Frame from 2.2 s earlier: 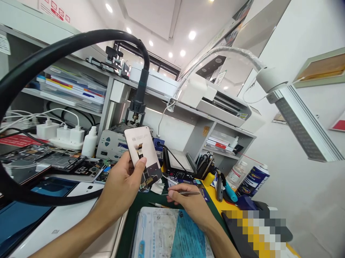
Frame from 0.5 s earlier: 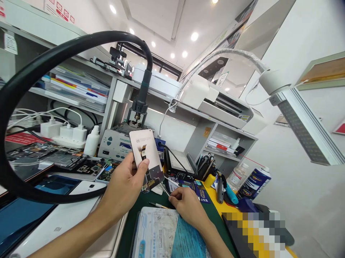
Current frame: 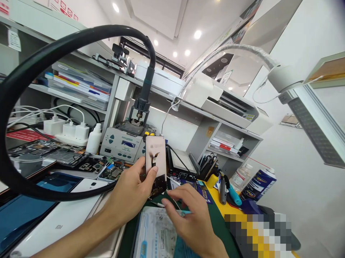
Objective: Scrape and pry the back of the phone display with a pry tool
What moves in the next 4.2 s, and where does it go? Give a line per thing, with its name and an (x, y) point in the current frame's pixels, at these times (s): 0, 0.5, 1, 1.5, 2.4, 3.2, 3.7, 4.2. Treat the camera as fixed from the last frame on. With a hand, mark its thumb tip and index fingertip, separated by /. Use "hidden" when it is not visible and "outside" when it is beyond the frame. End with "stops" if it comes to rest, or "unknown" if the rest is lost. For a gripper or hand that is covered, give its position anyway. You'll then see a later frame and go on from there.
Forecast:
phone display panel with flex cable: (156, 165) (160, 168) (161, 168) (161, 168) (159, 168) (159, 168) (164, 170) (166, 171)
left hand: (159, 166)/(153, 172) (161, 175)/(154, 184) stops
right hand: (167, 197)/(165, 197) (161, 202)/(156, 203) (160, 204)/(153, 208) (162, 205)/(153, 214) (161, 205)/(153, 206) (165, 203)/(154, 219) (166, 205)/(156, 218) (170, 211)/(166, 219)

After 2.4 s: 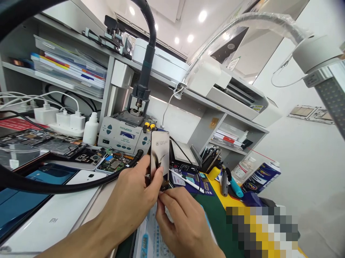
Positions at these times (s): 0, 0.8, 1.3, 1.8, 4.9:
phone display panel with flex cable: (160, 160) (161, 161) (166, 162) (168, 164) (151, 192)
right hand: (163, 199)/(154, 200) (166, 196)/(155, 213) (168, 199)/(157, 213) (172, 205)/(168, 214) (187, 191)/(183, 195)

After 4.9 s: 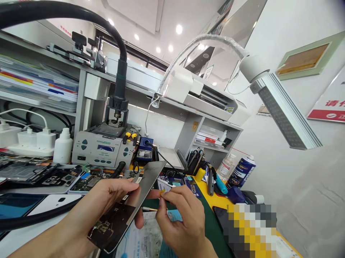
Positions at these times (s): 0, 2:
left hand: (142, 183)/(137, 197) (144, 188)/(150, 182)
right hand: (166, 198)/(161, 203) (161, 188)/(162, 200)

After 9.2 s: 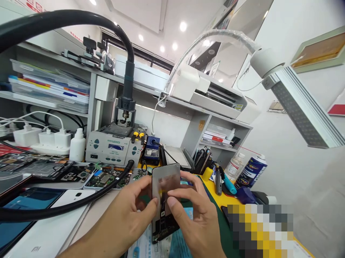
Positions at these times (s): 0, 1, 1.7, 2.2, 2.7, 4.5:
right hand: (168, 195)/(164, 198) (174, 191)/(165, 189) (168, 195)/(165, 195) (162, 198)/(161, 199) (166, 196)/(159, 201) (166, 191)/(174, 204)

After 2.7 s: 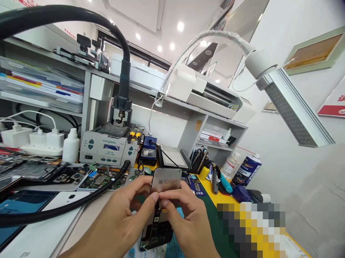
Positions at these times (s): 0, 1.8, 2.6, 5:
right hand: (162, 196)/(155, 201) (162, 192)/(170, 204) (160, 196)/(167, 204) (163, 197)/(161, 207)

